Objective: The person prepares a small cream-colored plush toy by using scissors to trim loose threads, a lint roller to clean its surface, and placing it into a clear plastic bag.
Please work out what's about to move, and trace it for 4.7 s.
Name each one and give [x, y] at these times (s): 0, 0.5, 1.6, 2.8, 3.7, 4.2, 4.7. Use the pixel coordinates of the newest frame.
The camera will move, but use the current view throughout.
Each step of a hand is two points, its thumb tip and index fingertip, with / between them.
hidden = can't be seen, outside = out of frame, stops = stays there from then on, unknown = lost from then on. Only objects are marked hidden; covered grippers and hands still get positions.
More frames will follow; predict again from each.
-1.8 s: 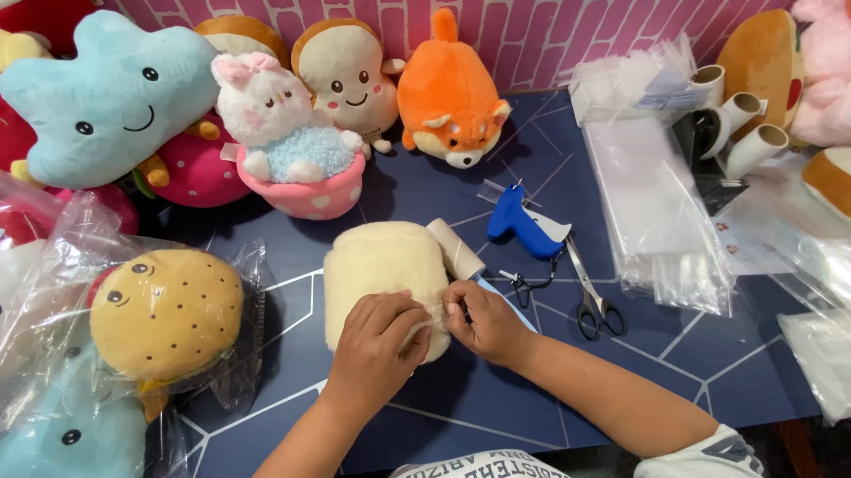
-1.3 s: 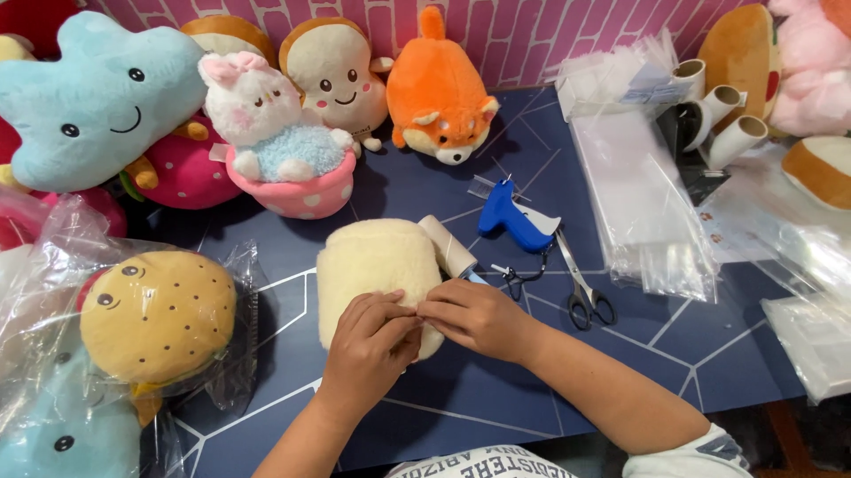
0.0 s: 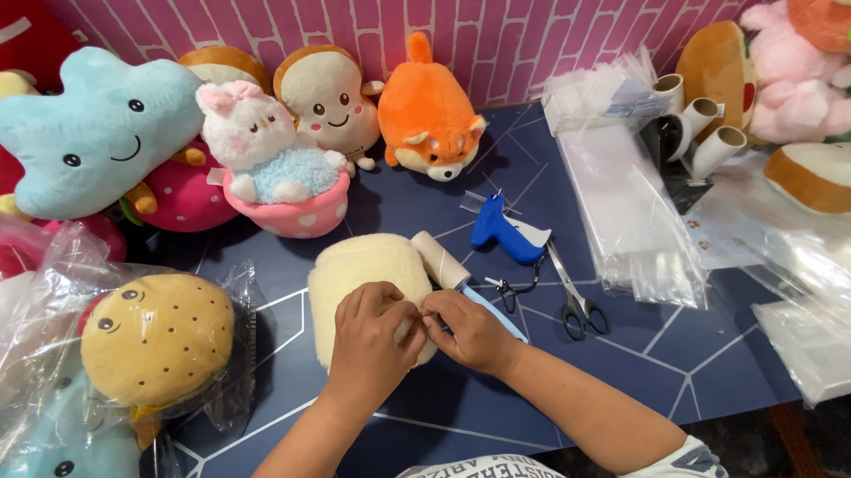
cream sheep plush toy: [371, 299] [369, 298] [370, 312] stops
black-handled scissors: [573, 293] [573, 293] [574, 298] [606, 306] [574, 301] stops
left hand: [420, 321]/[414, 319] [414, 323]/[410, 317] [404, 327]/[399, 327] [368, 332]/[369, 336] [456, 416]/[455, 416] [426, 408]/[424, 378] [356, 366]/[319, 301]
right hand: [426, 321]/[421, 313] [425, 320]/[420, 315] [563, 319]/[567, 314] [607, 340]/[615, 310] [460, 423]/[452, 411] [560, 357]/[566, 352] [690, 395]/[687, 382]

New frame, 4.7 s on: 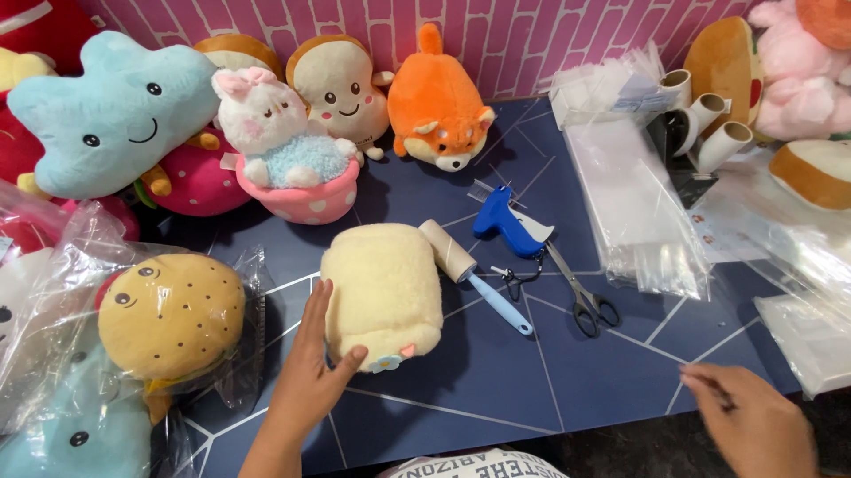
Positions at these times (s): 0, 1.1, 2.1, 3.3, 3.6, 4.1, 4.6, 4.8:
cream sheep plush toy: [382, 296] [376, 296] [382, 299] [379, 294] [384, 294] [390, 289] [375, 275] [375, 275]
left hand: [364, 347]/[327, 284] [348, 300]/[339, 275] [355, 262]/[342, 245] [305, 267]/[307, 244] [360, 360]/[329, 277] [368, 333]/[327, 271] [327, 277]/[326, 248] [399, 291]/[341, 269]
right hand: [689, 385]/[687, 373] [400, 302]/[397, 269] [357, 269]/[365, 241] [419, 229]/[399, 207] [441, 309]/[396, 271] [444, 290]/[419, 244] [416, 231]/[393, 224] [366, 293]/[401, 235]

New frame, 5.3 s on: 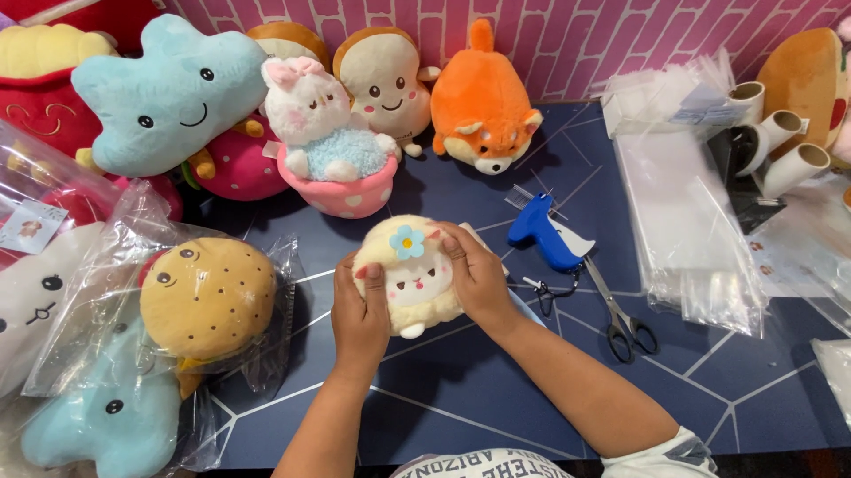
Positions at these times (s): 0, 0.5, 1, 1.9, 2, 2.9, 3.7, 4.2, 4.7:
black-handled scissors: [614, 312] [614, 312] [614, 312] [614, 312] [614, 312] [614, 312] [614, 312] [624, 320] [599, 323]
left hand: [367, 264]/[367, 255] [377, 267]/[362, 235] [390, 299]/[348, 248] [368, 296]/[343, 255] [371, 300]/[346, 258] [368, 297]/[348, 262] [363, 296]/[342, 262] stops
right hand: [449, 235]/[433, 224] [438, 236]/[431, 222] [424, 273]/[431, 233] [471, 237]/[456, 241] [514, 214]/[485, 235] [467, 258]/[454, 249] [508, 293]/[517, 289] [620, 337]/[621, 325] [604, 362]/[617, 314]

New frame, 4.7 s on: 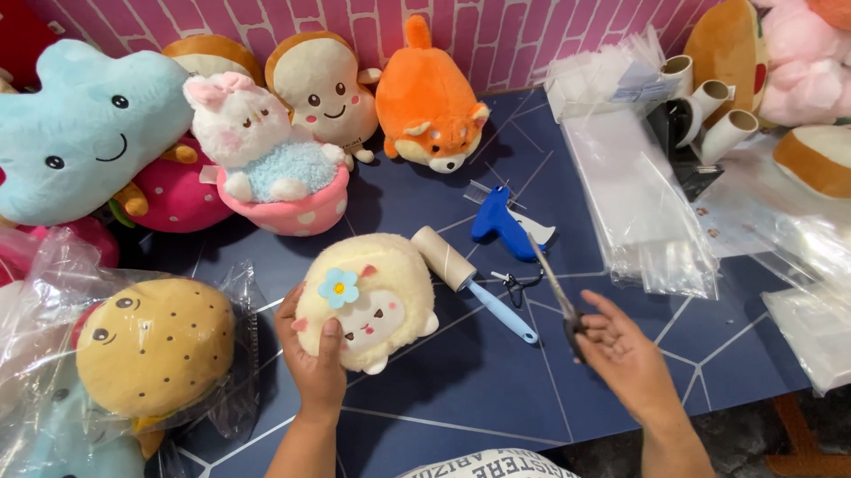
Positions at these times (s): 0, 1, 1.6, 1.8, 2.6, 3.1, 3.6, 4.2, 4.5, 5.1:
cream sheep plush toy: [366, 300] [372, 302] [377, 306] [386, 311] [387, 311] [399, 306] [366, 332] stops
black-handled scissors: [568, 311] [461, 331] [477, 330] [483, 325] [479, 339] [487, 301] [446, 346] [454, 359] [458, 354] [453, 362]
left hand: [330, 323]/[302, 290] [341, 330]/[309, 300] [350, 334]/[320, 293] [362, 352]/[342, 301] [367, 351]/[347, 305] [388, 360]/[312, 276] [372, 386]/[335, 320] [376, 389]/[331, 330] stops
right hand: [578, 346]/[584, 296] [461, 365]/[462, 320] [476, 363]/[465, 317] [487, 363]/[476, 309] [497, 369]/[487, 330] [486, 324]/[478, 282] [443, 383]/[432, 334] [457, 402]/[449, 354] [465, 385]/[451, 347] [457, 401]/[447, 360]

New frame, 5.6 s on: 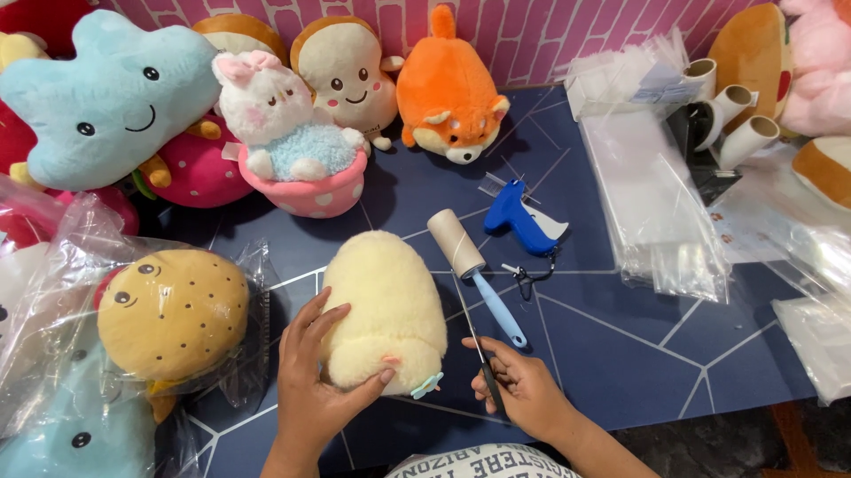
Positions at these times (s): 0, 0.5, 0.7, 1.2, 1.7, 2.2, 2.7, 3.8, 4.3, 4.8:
cream sheep plush toy: [384, 313] [399, 335] [399, 337] [406, 335] [407, 337] [404, 333] [372, 324] stops
black-handled scissors: [479, 349] [469, 335] [468, 333] [473, 330] [497, 327] [476, 327] [464, 328] [452, 343] stops
left hand: [389, 372]/[348, 312] [391, 404]/[385, 348] [396, 401]/[399, 355] [416, 399]/[417, 355] [417, 402]/[424, 359] [376, 349]/[325, 288] [391, 346]/[346, 286] [386, 333]/[331, 283] stops
right hand: [474, 379]/[464, 341] [468, 379]/[462, 327] [458, 384]/[463, 326] [466, 375]/[476, 326] [491, 362]/[488, 310] [468, 357]/[468, 309] [460, 369]/[456, 317] [448, 387]/[451, 344] [455, 382]/[446, 352] [449, 382]/[445, 350]

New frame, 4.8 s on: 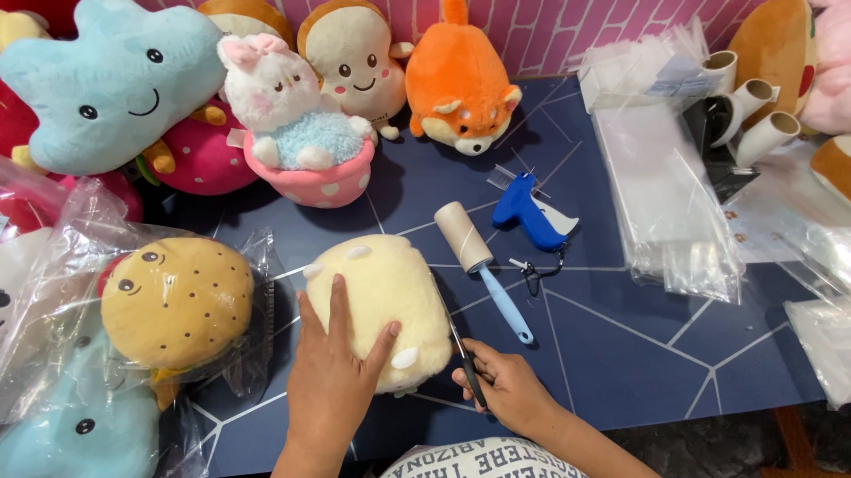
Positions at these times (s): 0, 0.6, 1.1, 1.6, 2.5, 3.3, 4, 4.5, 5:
black-handled scissors: [460, 343] [461, 347] [459, 331] [462, 327] [474, 331] [477, 333] [479, 333] [450, 341] [448, 334]
left hand: [395, 329]/[336, 276] [396, 330]/[338, 277] [397, 333]/[342, 277] [400, 337]/[347, 278] [402, 338]/[355, 275] [404, 339]/[356, 274] [386, 335]/[338, 279] [366, 332]/[321, 278] [369, 337]/[325, 279]
right hand: [455, 376]/[450, 343] [459, 377]/[452, 349] [458, 364]/[452, 335] [456, 353]/[452, 327] [470, 356]/[460, 333] [469, 353]/[459, 335] [474, 356]/[464, 337] [443, 365]/[437, 342] [441, 352]/[430, 334]

